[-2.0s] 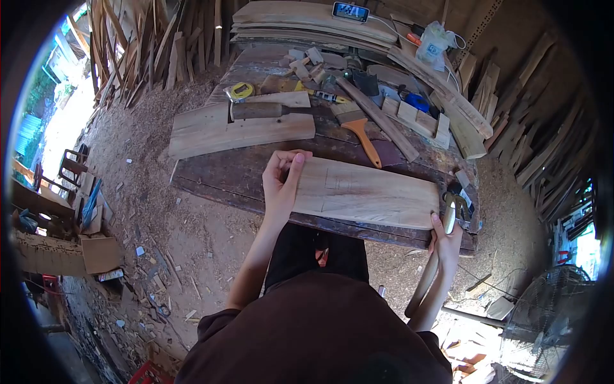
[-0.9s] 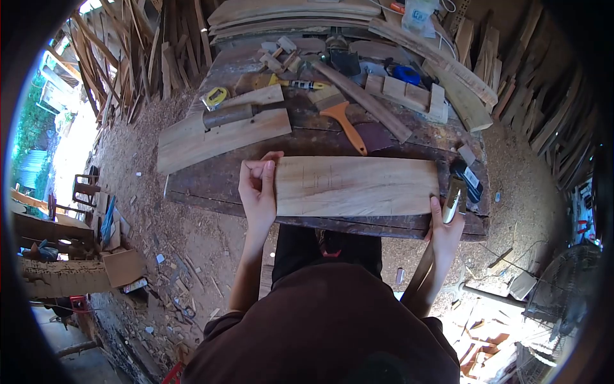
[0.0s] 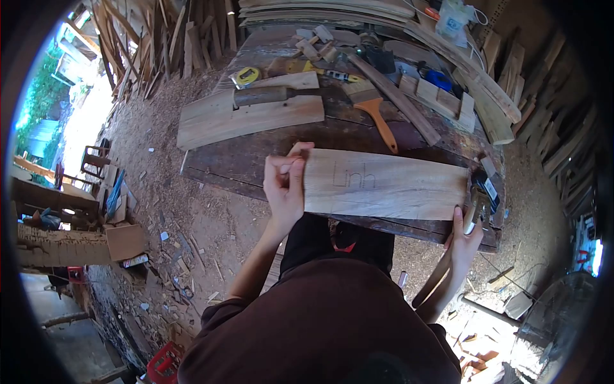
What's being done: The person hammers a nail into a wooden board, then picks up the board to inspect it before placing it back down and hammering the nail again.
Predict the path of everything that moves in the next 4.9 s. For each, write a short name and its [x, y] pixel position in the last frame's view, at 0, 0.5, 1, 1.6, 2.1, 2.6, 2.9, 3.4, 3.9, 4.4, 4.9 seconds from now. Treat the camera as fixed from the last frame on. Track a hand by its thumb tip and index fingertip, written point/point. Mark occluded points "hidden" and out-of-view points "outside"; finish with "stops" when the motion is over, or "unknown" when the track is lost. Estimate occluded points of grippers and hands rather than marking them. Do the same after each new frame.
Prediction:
left hand: [300, 161]/[296, 160] [319, 162]/[317, 159] [333, 164]/[332, 157] [331, 164]/[329, 157] unknown

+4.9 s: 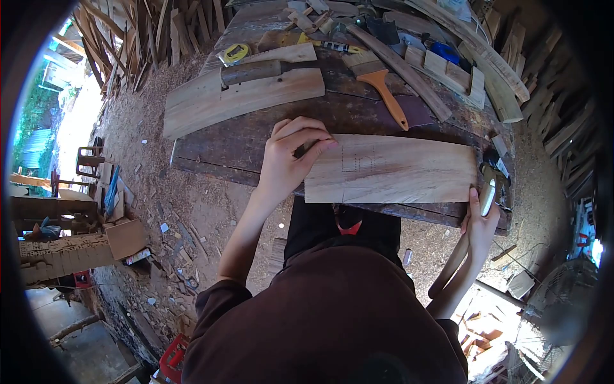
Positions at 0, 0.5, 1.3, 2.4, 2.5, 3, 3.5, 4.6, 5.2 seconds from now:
claw hammer with wooden handle: [481, 220] [484, 228] [406, 183] [401, 181] [410, 179] [430, 183] [418, 173] stops
right hand: [473, 189]/[472, 196] [478, 197]/[485, 190] [363, 173]/[374, 156] [362, 170]/[371, 148] [368, 167]/[376, 151] [407, 153]/[402, 167] [420, 133]/[404, 152] stops

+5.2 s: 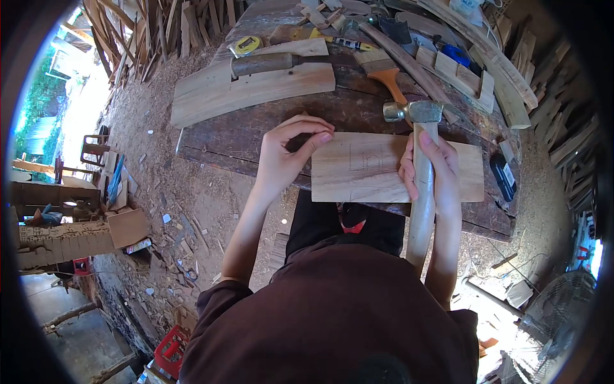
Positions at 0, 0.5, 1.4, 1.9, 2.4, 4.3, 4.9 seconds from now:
right hand: [427, 133]/[411, 151] [427, 132]/[410, 149] [428, 131]/[409, 148] [427, 133]/[410, 150] [427, 133]/[410, 150] [426, 133]/[410, 151] [403, 142]/[393, 155]

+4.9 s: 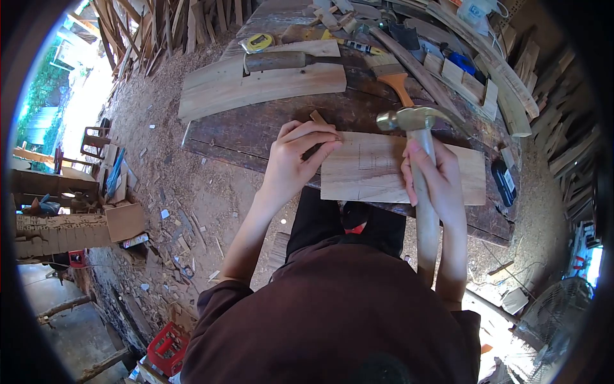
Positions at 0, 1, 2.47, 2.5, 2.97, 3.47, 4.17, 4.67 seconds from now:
claw hammer with wooden handle: [425, 177] [410, 174] [427, 173] [428, 173] [428, 175] [416, 180] [394, 188] [394, 185]
right hand: [413, 143]/[403, 156] [398, 136]/[390, 153] [433, 122]/[410, 139] stops

